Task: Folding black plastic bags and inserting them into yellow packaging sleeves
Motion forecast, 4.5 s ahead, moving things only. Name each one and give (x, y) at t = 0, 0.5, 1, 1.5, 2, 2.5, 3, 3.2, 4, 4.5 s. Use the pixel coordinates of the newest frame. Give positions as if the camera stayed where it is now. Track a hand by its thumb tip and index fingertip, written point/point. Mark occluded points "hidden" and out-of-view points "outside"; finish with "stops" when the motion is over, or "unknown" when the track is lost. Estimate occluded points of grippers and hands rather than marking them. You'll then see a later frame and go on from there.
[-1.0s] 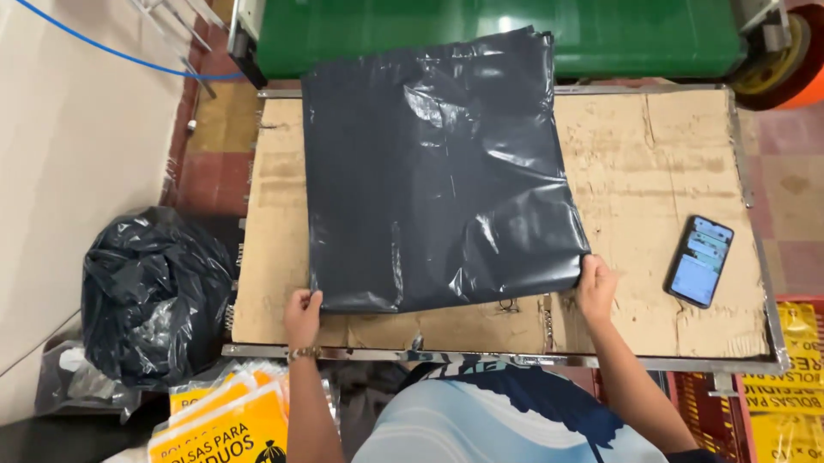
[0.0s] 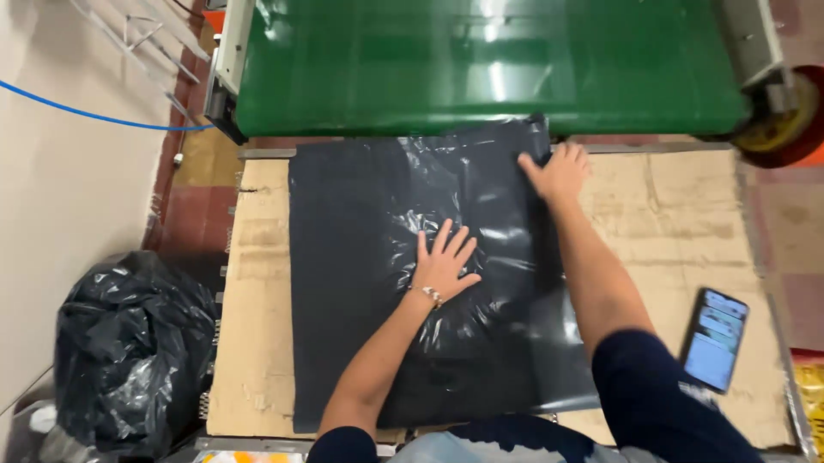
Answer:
black plastic bag stack: (431, 277) (454, 303) (452, 309) (440, 325) (435, 316) (431, 310) (457, 372) (462, 364) (457, 366) (462, 357)
left hand: (482, 280)/(476, 240) (318, 215)/(349, 218) (316, 232)/(309, 228) (315, 232)/(289, 223) (310, 224)/(304, 217) (275, 217)/(273, 217) (289, 414)/(301, 404) (309, 390)/(312, 392) (471, 366)/(468, 328) (381, 421)/(376, 418)
right hand: (517, 157)/(562, 146) (568, 235)/(574, 233) (588, 249)/(574, 250) (542, 227)/(551, 211) (544, 198)/(547, 198) (600, 213)/(597, 205) (617, 421)/(616, 419) (613, 394)/(622, 386) (453, 362)/(463, 327) (421, 441)/(412, 391)

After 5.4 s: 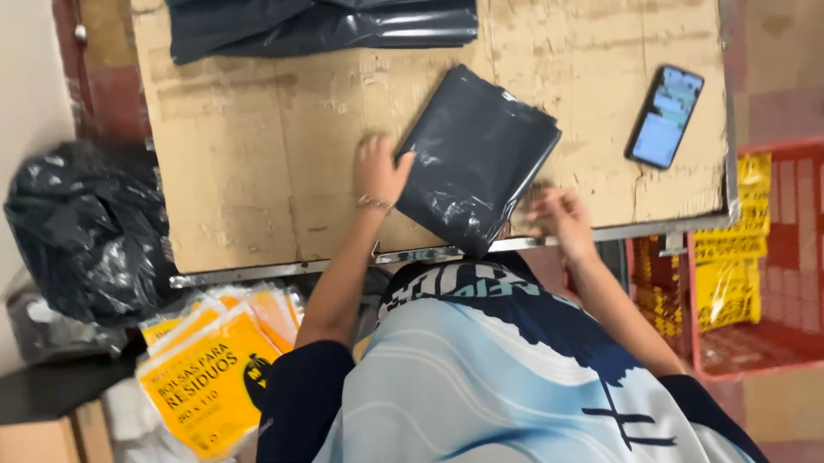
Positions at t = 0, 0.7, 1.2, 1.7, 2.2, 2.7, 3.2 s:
black plastic bag stack: (474, 158) (416, 170) (429, 166) (401, 197) (344, 258) (452, 223) (391, 172)
yellow printed packaging sleeve: (212, 383) (192, 408) (201, 405) (187, 421) outside (224, 131) (210, 146)
left hand: (412, 155)/(395, 145) (268, 352)/(269, 350) (264, 367)/(259, 374) (179, 410)/(176, 402) (186, 212)/(148, 202) (322, 164)/(324, 140) (285, 220)/(266, 216)
right hand: (551, 192)/(547, 190) (450, 145)/(443, 128) (465, 138)/(471, 131) (430, 168)/(432, 150) (378, 224)/(375, 219) (495, 208)/(495, 200) (432, 170)/(434, 172)

